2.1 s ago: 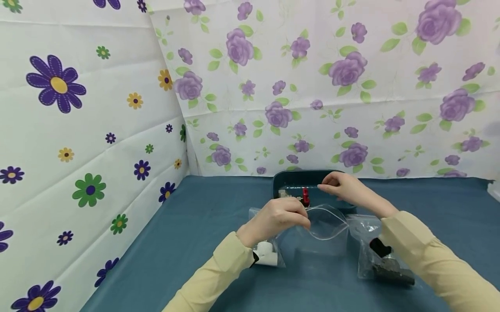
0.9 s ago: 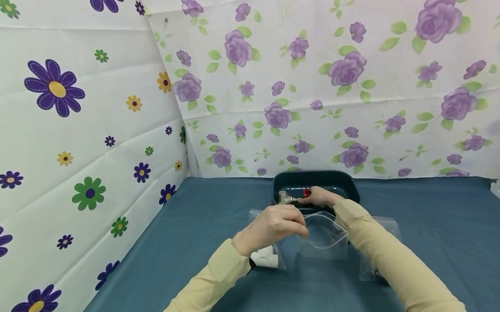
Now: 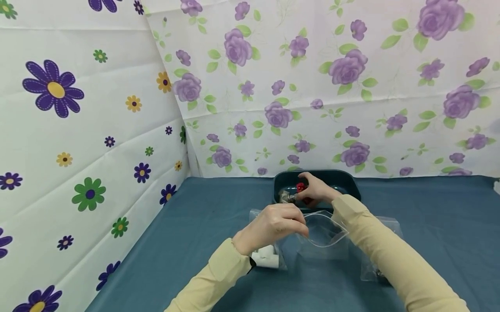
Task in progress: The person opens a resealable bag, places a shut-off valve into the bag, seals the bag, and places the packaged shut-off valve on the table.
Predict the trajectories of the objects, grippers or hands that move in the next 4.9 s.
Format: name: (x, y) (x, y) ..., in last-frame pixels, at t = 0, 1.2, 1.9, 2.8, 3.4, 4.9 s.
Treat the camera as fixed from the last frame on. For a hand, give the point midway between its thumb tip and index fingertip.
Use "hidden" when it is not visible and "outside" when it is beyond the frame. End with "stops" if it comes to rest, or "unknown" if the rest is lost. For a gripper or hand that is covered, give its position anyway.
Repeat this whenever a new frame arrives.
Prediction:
silver shut-off valve with red handwheel: (292, 196) (321, 170) (333, 167) (344, 200) (341, 209) (335, 244)
clear resealable plastic bag: (324, 237) (323, 232) (326, 229) (329, 228) (331, 231) (333, 245)
left hand: (302, 230) (305, 216) (309, 212) (309, 213) (313, 217) (318, 236)
right hand: (293, 188) (319, 163) (340, 160) (347, 189) (334, 204) (328, 234)

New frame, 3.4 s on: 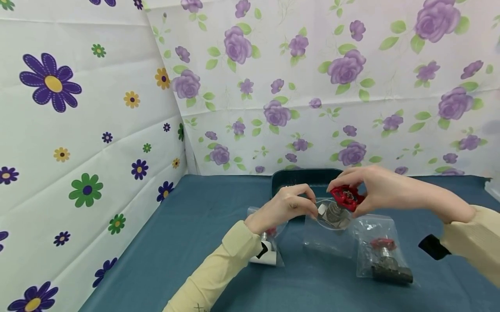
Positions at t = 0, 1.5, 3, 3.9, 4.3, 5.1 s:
silver shut-off valve with red handwheel: (340, 206) (333, 241) (333, 242) (331, 234) stops
clear resealable plastic bag: (329, 228) (330, 242) (331, 242) (332, 231) stops
left hand: (311, 215) (316, 234) (315, 233) (315, 217) (314, 215) (308, 212)
right hand: (332, 202) (326, 232) (344, 228) (348, 207) stops

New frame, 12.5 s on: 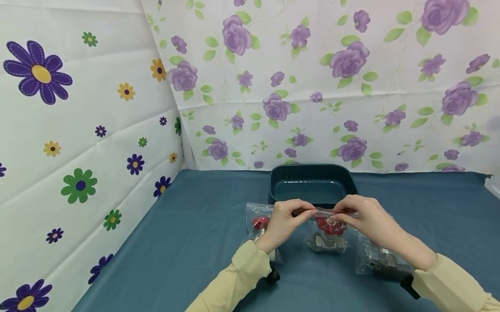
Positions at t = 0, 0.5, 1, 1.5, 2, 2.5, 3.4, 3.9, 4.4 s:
right hand: (328, 216) (330, 214) (330, 214) (328, 214) (327, 214) (335, 215) (335, 214) (342, 214) (342, 216)

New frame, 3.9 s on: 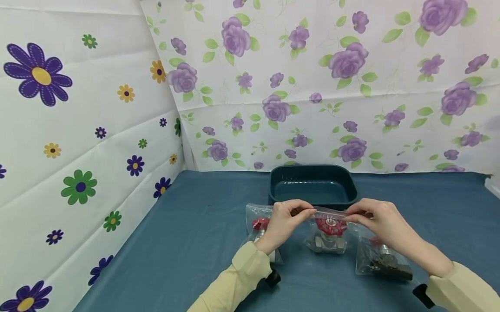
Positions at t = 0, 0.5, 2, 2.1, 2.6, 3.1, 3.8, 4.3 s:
silver shut-off valve with red handwheel: (330, 235) (331, 235) (330, 233) (330, 232) (330, 233) (330, 243) (322, 250) (322, 249)
clear resealable plastic bag: (330, 231) (329, 232) (329, 231) (330, 231) (329, 231) (329, 238) (322, 243) (322, 243)
left hand: (310, 210) (310, 211) (311, 212) (311, 212) (308, 209) (309, 211) (301, 209) (300, 208)
right hand: (341, 215) (342, 216) (346, 214) (346, 213) (339, 215) (338, 221) (328, 221) (326, 220)

